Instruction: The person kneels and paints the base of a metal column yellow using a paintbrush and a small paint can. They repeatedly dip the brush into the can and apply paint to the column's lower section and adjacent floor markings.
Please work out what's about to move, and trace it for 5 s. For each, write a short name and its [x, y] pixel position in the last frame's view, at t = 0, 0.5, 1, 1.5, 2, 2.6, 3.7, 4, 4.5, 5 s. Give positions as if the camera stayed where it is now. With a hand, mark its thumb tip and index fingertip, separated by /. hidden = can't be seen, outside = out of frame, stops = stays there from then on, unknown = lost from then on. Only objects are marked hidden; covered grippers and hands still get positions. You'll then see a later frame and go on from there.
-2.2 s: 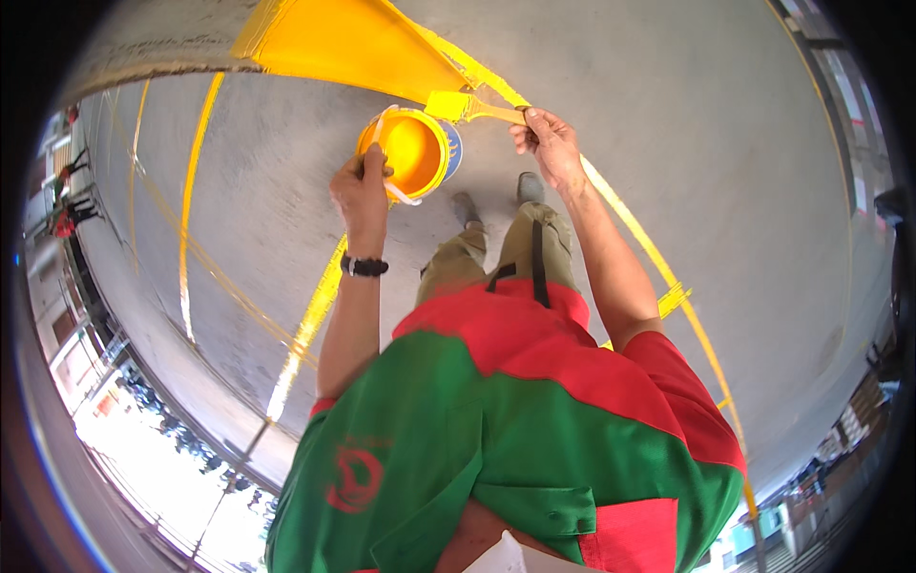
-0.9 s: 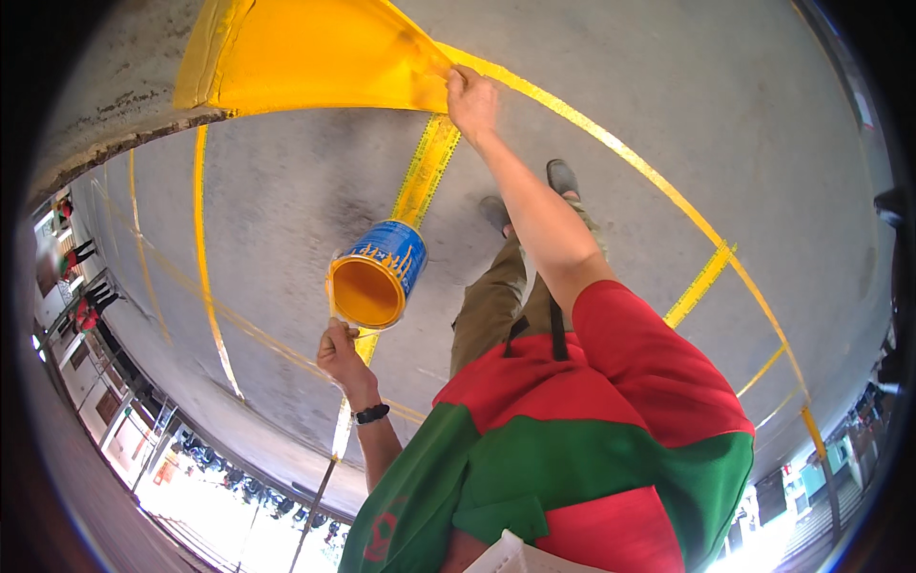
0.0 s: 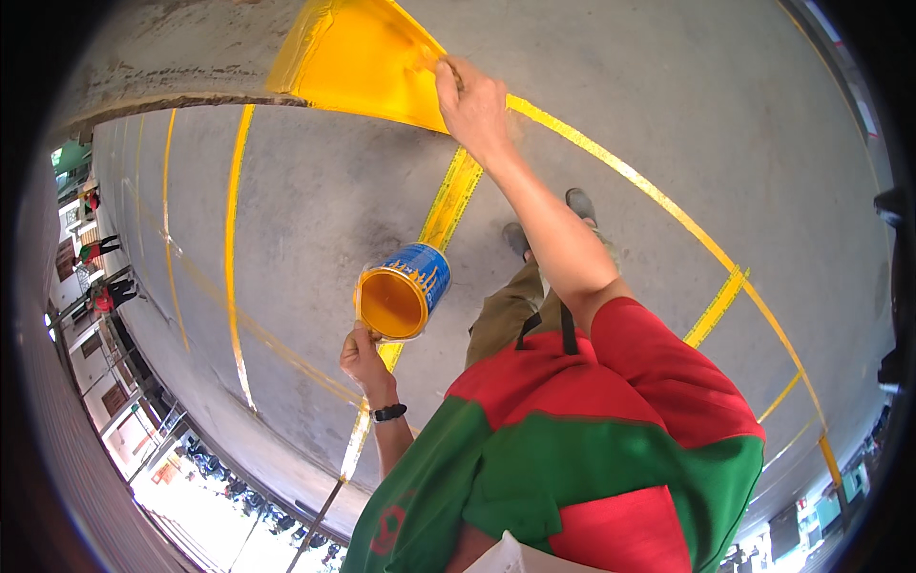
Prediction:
blue can of yellow paint: [402, 292] [398, 300] [408, 288] [467, 243] [528, 215] [480, 206] [440, 235] [438, 250] stops
wooden-handled paintbrush: [435, 66] [426, 73] [434, 239] [472, 225] [554, 211] [522, 204] [422, 96] [416, 93] [420, 94] [398, 85]
left hand: [355, 326]/[373, 335] [351, 331]/[369, 339] [363, 306]/[374, 308] [452, 228]/[456, 242] [498, 197]/[499, 216] [446, 198]/[453, 209] [384, 253]/[400, 263] [383, 268]/[400, 277] [382, 273]/[399, 282] [382, 275]/[399, 285]
right hand: [441, 67]/[443, 62] [469, 86]/[457, 84] [478, 212]/[462, 202] [475, 222]/[484, 216] [589, 201]/[582, 189] [574, 213]/[557, 198] [466, 108]/[454, 100] [458, 103]/[447, 96] [463, 108]/[453, 101] [458, 100]/[447, 94]

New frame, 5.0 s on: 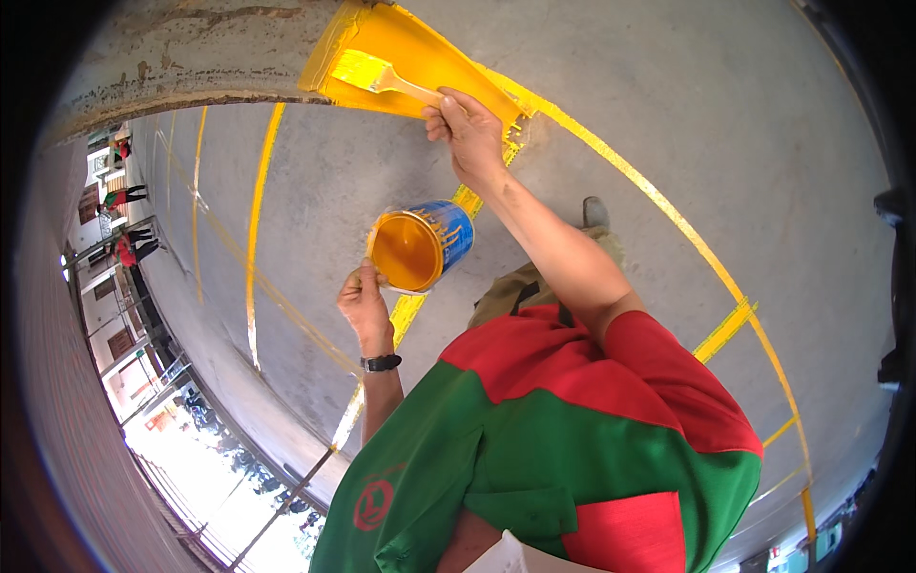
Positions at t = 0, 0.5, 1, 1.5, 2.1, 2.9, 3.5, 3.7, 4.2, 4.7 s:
wooden-handled paintbrush: [395, 83] [421, 69] [440, 67] [427, 55] [441, 56] [436, 91] [401, 71] [425, 98] [447, 101] [435, 115]
left hand: [365, 262]/[381, 274] [364, 263]/[380, 274] [365, 264]/[380, 274] [366, 269]/[381, 279] [368, 273]/[381, 284] [362, 282]/[375, 292] [369, 281]/[384, 293] [372, 285]/[387, 294] [377, 287]/[393, 295] [379, 285]/[396, 296]
right hand: [452, 102]/[444, 94] [465, 90]/[459, 82] [473, 84]/[465, 77] [472, 84]/[462, 77] [478, 79]/[469, 72] [469, 95]/[461, 91] [457, 72]/[447, 74] [460, 90]/[454, 85] [472, 93]/[466, 90] [467, 113]/[459, 111]

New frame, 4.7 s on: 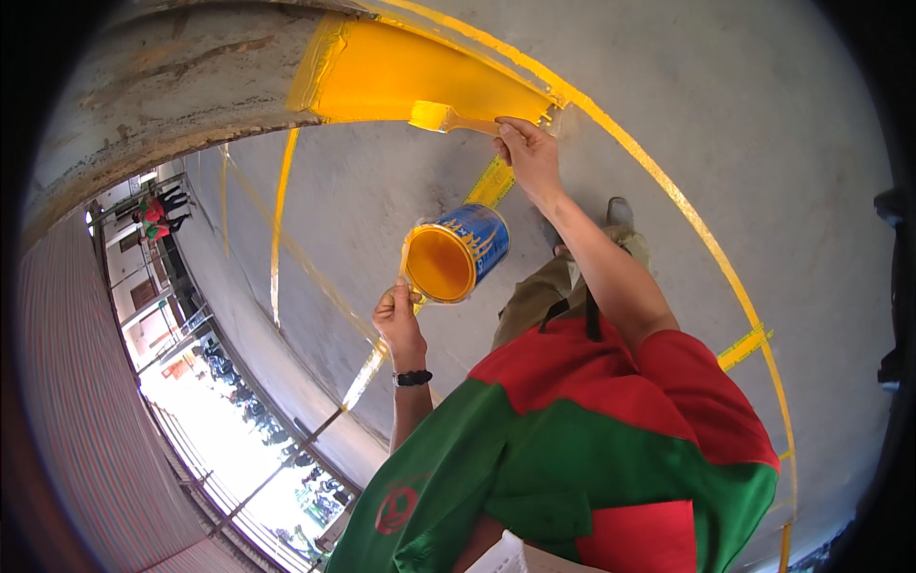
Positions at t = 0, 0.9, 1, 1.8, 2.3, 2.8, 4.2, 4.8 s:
blue can of yellow paint: [454, 254] [439, 274] [445, 278] [600, 423] [631, 438] [687, 406] [860, 323] hidden
wooden-handled paintbrush: [461, 122] [495, 269] [498, 290] [609, 440] [638, 466] [702, 468] [751, 549] [780, 553]
left hand: [398, 281]/[412, 291] [417, 268]/[427, 273] [426, 270]/[435, 274] [615, 422]/[603, 407] [651, 439]/[640, 426] [706, 402]/[697, 390] [883, 308]/[877, 306] unknown
right hand: [494, 123]/[486, 118] [552, 290]/[548, 268] [554, 318]/[552, 296] [613, 453]/[621, 443] [636, 478]/[646, 471] [687, 495]/[688, 485] [739, 550]/[744, 547] [773, 550]/[780, 548]

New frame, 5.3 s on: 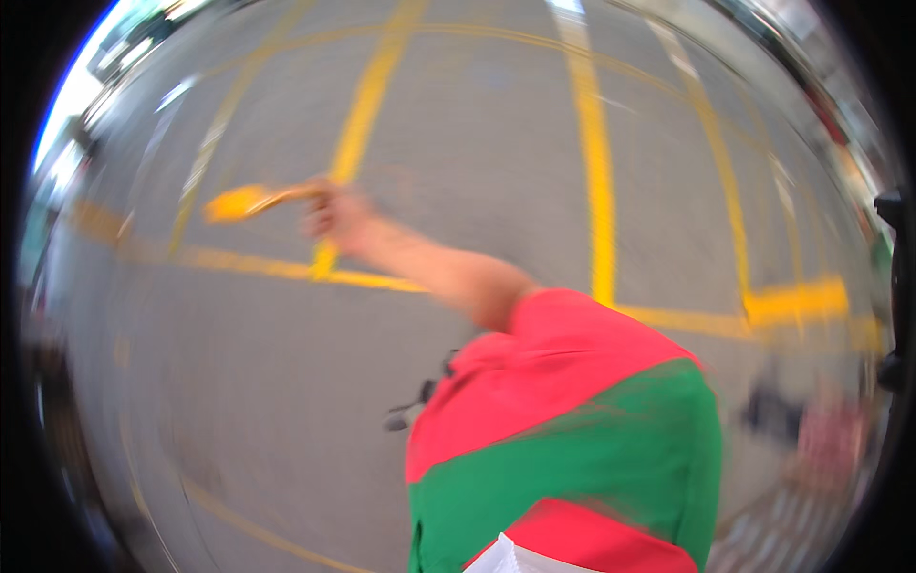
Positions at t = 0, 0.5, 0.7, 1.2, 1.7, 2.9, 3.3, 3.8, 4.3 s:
blue can of yellow paint: hidden hidden hidden [170, 421] [151, 419] [82, 317] [66, 285] [54, 262] [53, 268]
wooden-handled paintbrush: [269, 201] [326, 222] [332, 236] [151, 173] [98, 179] [79, 185] [76, 190] [67, 191] [66, 222]
right hand: [314, 179]/[321, 193] [365, 228]/[352, 234] [361, 251]/[350, 253] [157, 166]/[153, 172] [101, 173]/[98, 179] [79, 183]/[79, 185] [77, 186]/[76, 189] [68, 188]/[67, 191] [65, 224]/[65, 224]

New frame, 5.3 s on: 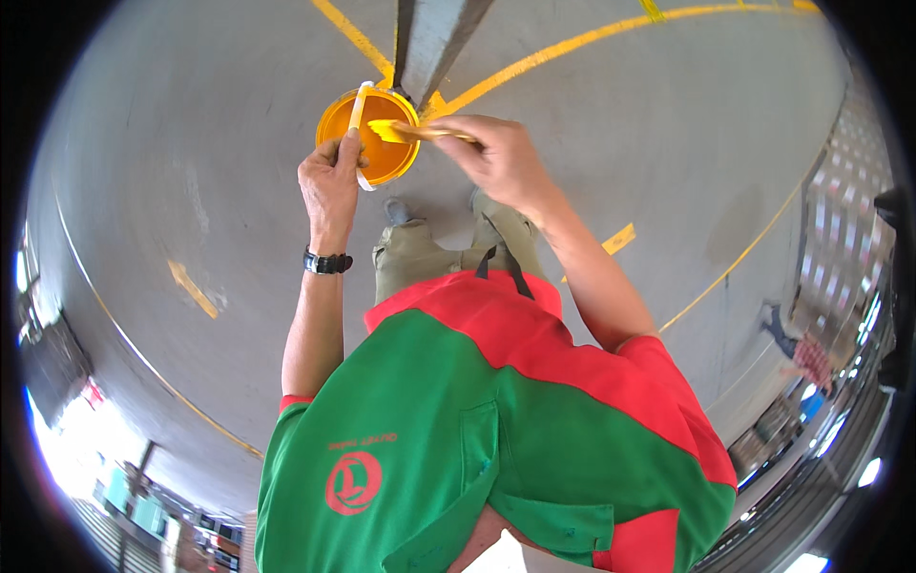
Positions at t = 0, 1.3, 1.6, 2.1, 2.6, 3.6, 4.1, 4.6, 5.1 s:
blue can of yellow paint: [369, 136] [442, 94] [450, 104] [435, 98] [416, 113] [396, 112] [363, 101] [327, 66] [308, 77]
wooden-handled paintbrush: [415, 132] [426, 122] [478, 96] [474, 95] [416, 105] [418, 77] [401, 64] [387, 21] outside
left hand: [355, 130]/[363, 146] [431, 90]/[429, 111] [419, 88]/[423, 106] [411, 75]/[414, 89] [398, 87]/[399, 97] [372, 77]/[373, 84] [322, 58]/[327, 67] [242, 19]/[252, 21] [225, 53]/[233, 56]
right hand: [445, 140]/[438, 122] [422, 123]/[429, 123] [490, 98]/[485, 97] [528, 83]/[510, 84] [418, 113]/[416, 105] [458, 69]/[450, 76] [433, 69]/[427, 58] [423, 27]/[423, 13] outside

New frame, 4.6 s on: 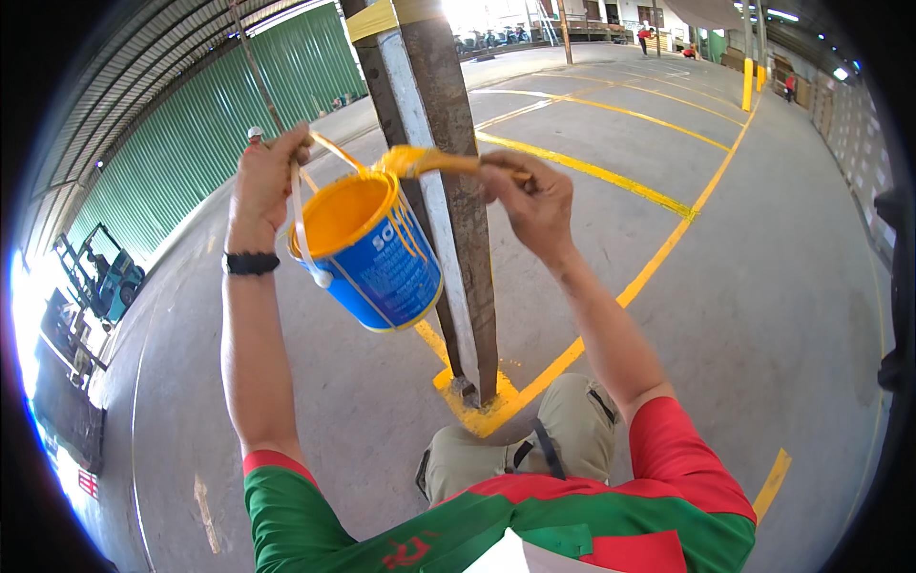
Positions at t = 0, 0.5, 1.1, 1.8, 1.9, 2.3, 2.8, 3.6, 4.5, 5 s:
blue can of yellow paint: [369, 251] [348, 277] [331, 404] [362, 464] [358, 460] [355, 466] [366, 479] stops
wooden-handled paintbrush: [444, 163] [450, 41] [476, 136] [477, 26] [472, 45] [490, 99] [493, 58] [479, 32] [451, 74] hidden
left hand: [300, 125]/[307, 142] [273, 184]/[279, 202] [294, 379]/[301, 393] [318, 443]/[326, 452] [318, 443]/[326, 452] [316, 449]/[325, 458] [319, 463]/[329, 471] [325, 462]/[333, 471] [325, 466]/[333, 475] [330, 467]/[339, 476]
right hand: [486, 172]/[484, 160] [477, 60]/[486, 49] [516, 141]/[520, 138] [505, 31]/[510, 29] [504, 53]/[507, 49] [517, 79]/[524, 84] [518, 55]/[516, 58] [510, 36]/[515, 40] [478, 76]/[488, 73] [484, 20]/[494, 29]

